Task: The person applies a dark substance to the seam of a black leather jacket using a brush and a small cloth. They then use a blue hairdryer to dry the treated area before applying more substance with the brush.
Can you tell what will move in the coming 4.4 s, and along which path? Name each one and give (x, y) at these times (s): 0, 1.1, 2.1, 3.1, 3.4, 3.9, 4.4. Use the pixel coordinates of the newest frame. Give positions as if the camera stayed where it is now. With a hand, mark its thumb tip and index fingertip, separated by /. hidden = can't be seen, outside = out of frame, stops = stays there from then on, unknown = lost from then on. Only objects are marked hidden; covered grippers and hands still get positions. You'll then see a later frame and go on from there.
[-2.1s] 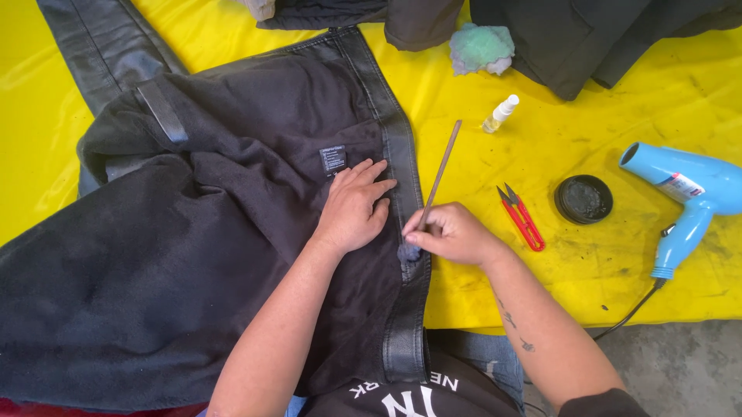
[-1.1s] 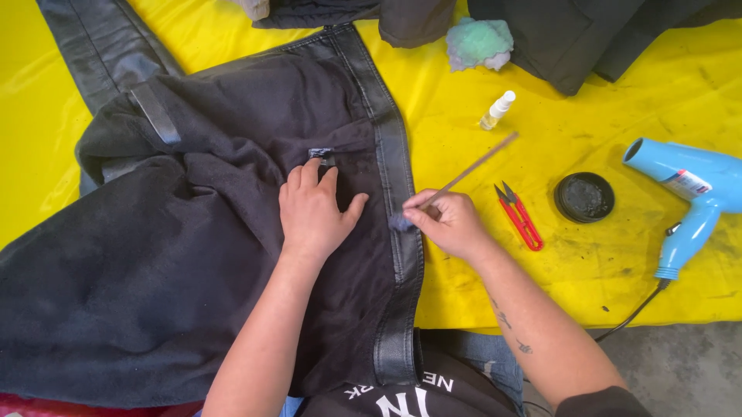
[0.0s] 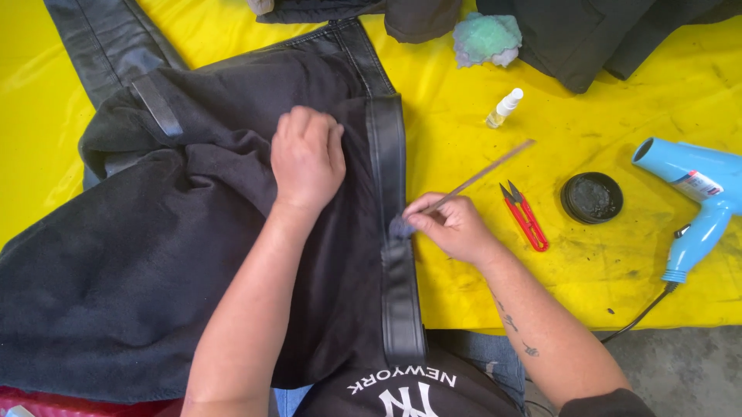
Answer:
thin brush with small dark cloth: (459, 189) (461, 153) (440, 154) (427, 164) (459, 150) (435, 163) (434, 158)
left hand: (335, 131)/(330, 136) (397, 224)/(381, 172) stops
right hand: (408, 218)/(403, 214) (410, 167)/(407, 162) (399, 199)/(399, 180) (381, 198)/(391, 190) (399, 181)/(407, 180) (383, 194)/(392, 190) (386, 195)/(397, 190)

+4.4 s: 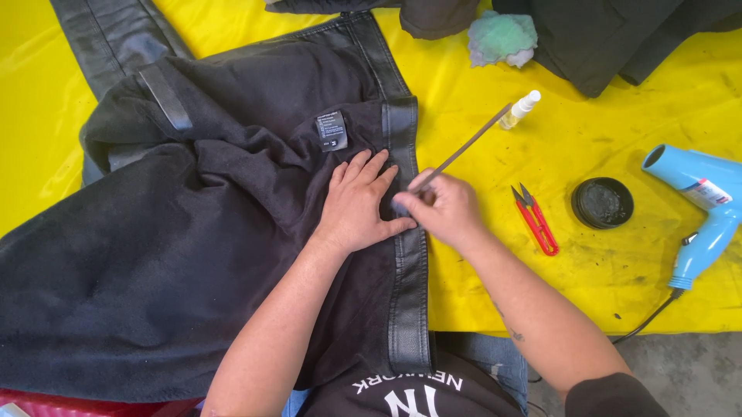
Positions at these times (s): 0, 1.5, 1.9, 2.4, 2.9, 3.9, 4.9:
thin brush with small dark cloth: (452, 159) (492, 153) (492, 143) (491, 155) (463, 168) (484, 150) (489, 160)
right hand: (401, 195)/(412, 190) (424, 182)/(435, 183) (427, 176)/(440, 178) (421, 183)/(430, 184) (405, 196)/(418, 193) (423, 174)/(432, 175) (415, 187)/(423, 188)

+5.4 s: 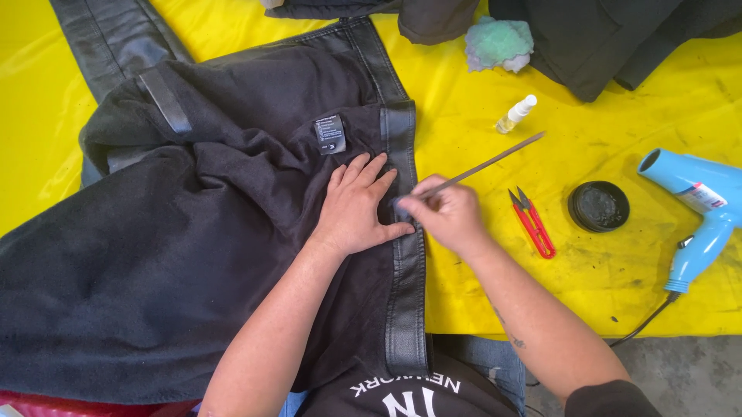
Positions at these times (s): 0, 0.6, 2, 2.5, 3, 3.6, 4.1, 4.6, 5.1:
thin brush with small dark cloth: (467, 173) (472, 165) (489, 175) (467, 182) (461, 182) (488, 168) (484, 173) (482, 181) (464, 185)
right hand: (403, 201)/(413, 196) (408, 185)/(415, 185) (415, 184)/(424, 189) (401, 199)/(411, 199) (399, 193)/(408, 194) (416, 176)/(425, 179) (413, 179)/(419, 181) (405, 190)/(413, 192) (400, 201)/(408, 201)

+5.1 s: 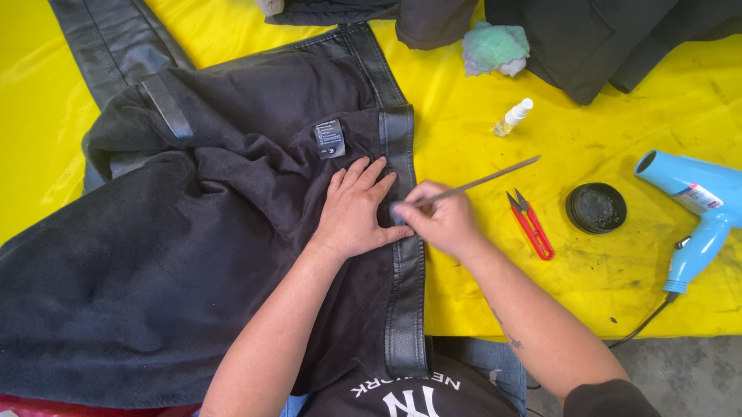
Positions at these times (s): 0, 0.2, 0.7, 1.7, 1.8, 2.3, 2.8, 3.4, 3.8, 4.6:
thin brush with small dark cloth: (463, 188) (484, 166) (488, 169) (471, 182) (460, 179) (472, 170) (484, 168) (472, 184) (483, 174) (478, 168)
right hand: (400, 204)/(408, 204) (417, 185)/(423, 187) (421, 185)/(428, 186) (402, 202)/(409, 202) (399, 201)/(407, 201) (409, 190)/(415, 192) (416, 181)/(424, 183) (400, 206)/(406, 207) (413, 189)/(419, 191) (415, 195)/(420, 196)

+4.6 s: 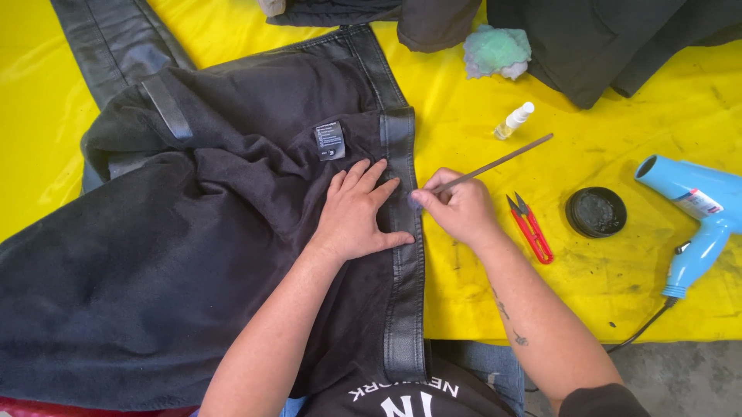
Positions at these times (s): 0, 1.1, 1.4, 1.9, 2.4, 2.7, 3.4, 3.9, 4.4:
thin brush with small dark cloth: (479, 170) (498, 168) (484, 164) (461, 188) outside (675, 172) (469, 202) (460, 173) (446, 152)
left hand: (410, 241)/(396, 183) (413, 241)/(397, 183) (412, 242)/(396, 184) (412, 244)/(397, 184) (415, 238)/(400, 180) (413, 243)/(398, 183) (408, 243)/(394, 183) (405, 234)/(385, 175) (406, 235)/(383, 174)
right hand: (415, 197)/(420, 198) (423, 181)/(428, 183) (417, 188)/(421, 187) (433, 190)/(421, 172) outside (667, 157)/(678, 110) (409, 195)/(408, 179) (404, 191)/(411, 178) (398, 183)/(406, 172)

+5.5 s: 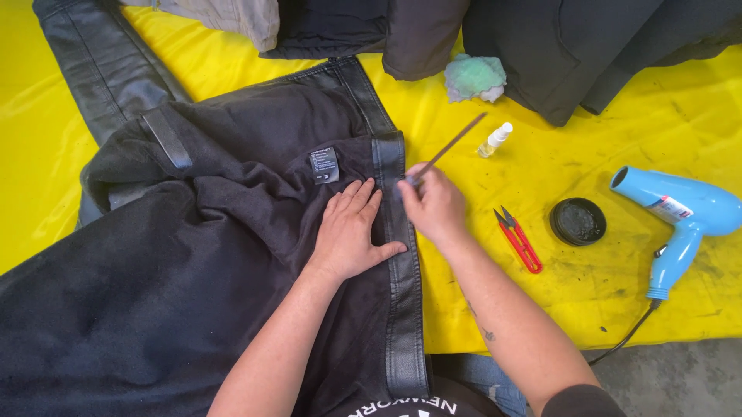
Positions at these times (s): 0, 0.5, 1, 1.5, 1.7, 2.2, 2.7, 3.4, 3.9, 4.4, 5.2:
thin brush with small dark cloth: (438, 155) (449, 151) (456, 152) (461, 154) (427, 168) (436, 160) (470, 151) (502, 155) (433, 160) (453, 167) (450, 177)
left hand: (402, 250)/(377, 195) (403, 250)/(379, 194) (404, 250)/(379, 195) (404, 250)/(379, 196) (404, 250)/(379, 196) (403, 250)/(382, 201) (413, 276)/(396, 224) (410, 285)/(410, 266) (403, 229)/(405, 219) (395, 218)/(388, 197) (397, 231)/(390, 199)
right hand: (400, 184)/(408, 173) (407, 179)/(415, 169) (413, 177)/(422, 169) (413, 177)/(423, 167) (393, 192)/(399, 183) (397, 187)/(405, 177) (420, 179)/(429, 170) (441, 172)/(448, 162) (406, 207)/(404, 198) (432, 199)/(442, 198) (660, 241)/(684, 247)

